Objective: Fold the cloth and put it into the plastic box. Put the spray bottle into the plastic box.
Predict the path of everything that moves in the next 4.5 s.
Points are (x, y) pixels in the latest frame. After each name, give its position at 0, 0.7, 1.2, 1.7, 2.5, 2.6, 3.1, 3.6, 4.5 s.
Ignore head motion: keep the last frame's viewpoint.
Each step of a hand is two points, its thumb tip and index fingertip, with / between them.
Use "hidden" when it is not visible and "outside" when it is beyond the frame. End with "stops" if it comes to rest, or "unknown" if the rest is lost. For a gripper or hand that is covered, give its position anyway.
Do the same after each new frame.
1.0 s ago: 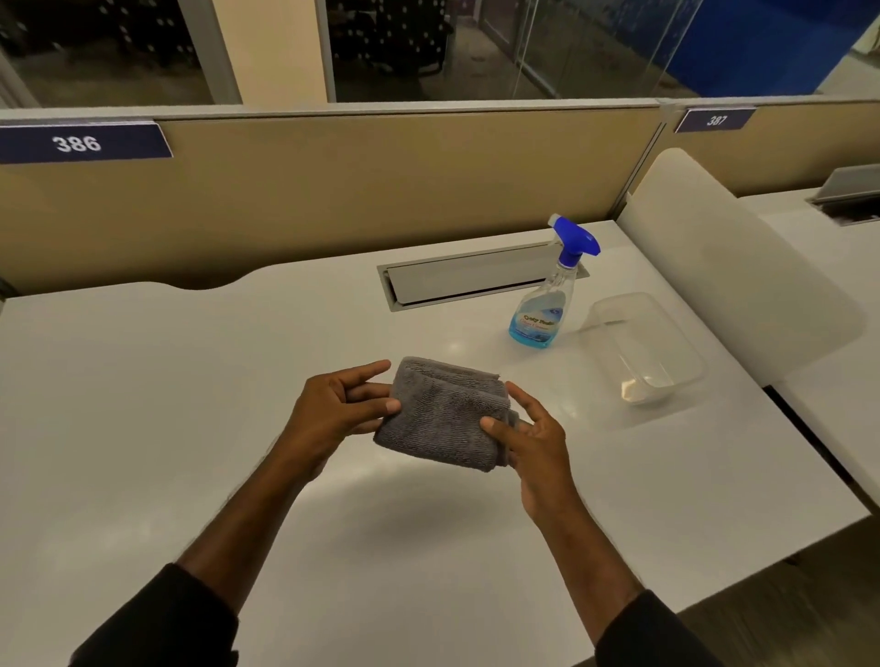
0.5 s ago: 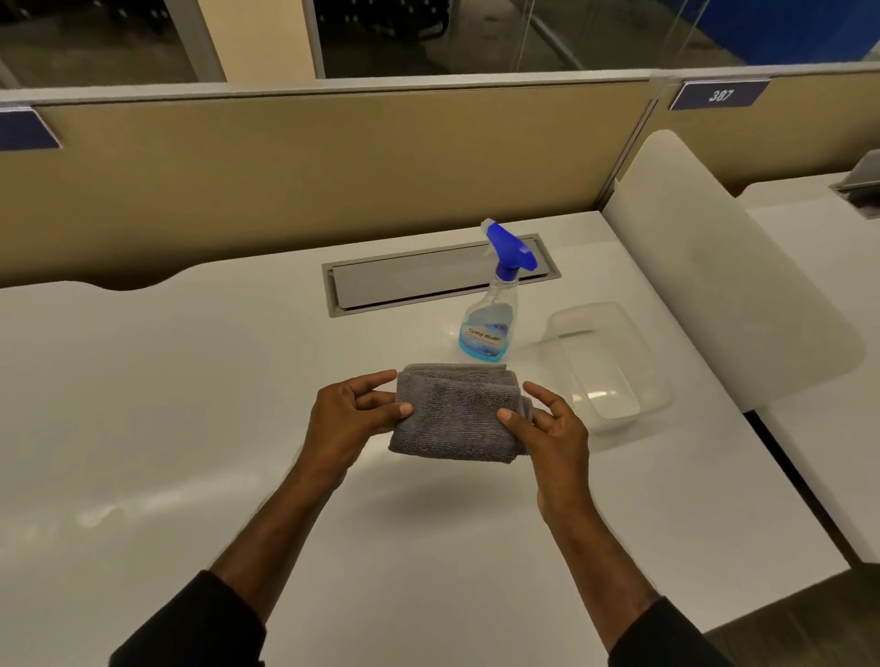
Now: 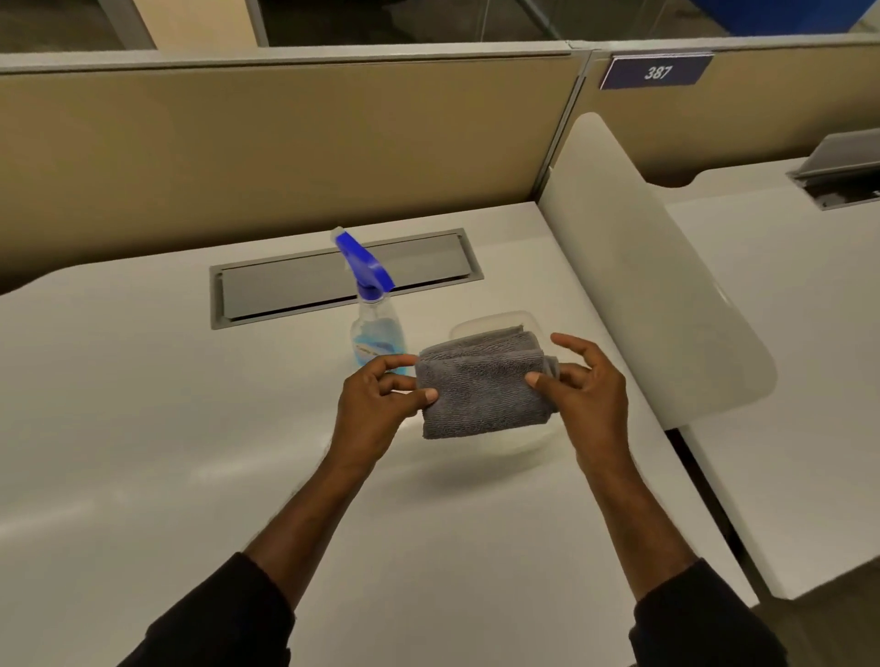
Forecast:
folded gray cloth: (484, 385) (527, 385) (515, 401) (509, 395) (503, 410) (517, 406) stops
spray bottle with blue trigger: (373, 311) (373, 311) (373, 311) (373, 311) (373, 311) (373, 311) (370, 311) (381, 302) (521, 287)
left hand: (433, 392)/(416, 363) (494, 388)/(477, 360) (498, 397)/(490, 370) (502, 402)/(470, 345) (493, 413)/(458, 360) (486, 413)/(448, 363) (357, 345)/(325, 321) (382, 329)/(365, 302) (534, 313)/(504, 288)
right hand: (528, 378)/(550, 338) (553, 367)/(559, 360) (545, 385)/(549, 378) (533, 396)/(539, 365) (500, 399)/(506, 383) (496, 376)/(499, 359) (354, 302)/(372, 262) (374, 271)/(386, 246) (542, 250)/(547, 218)

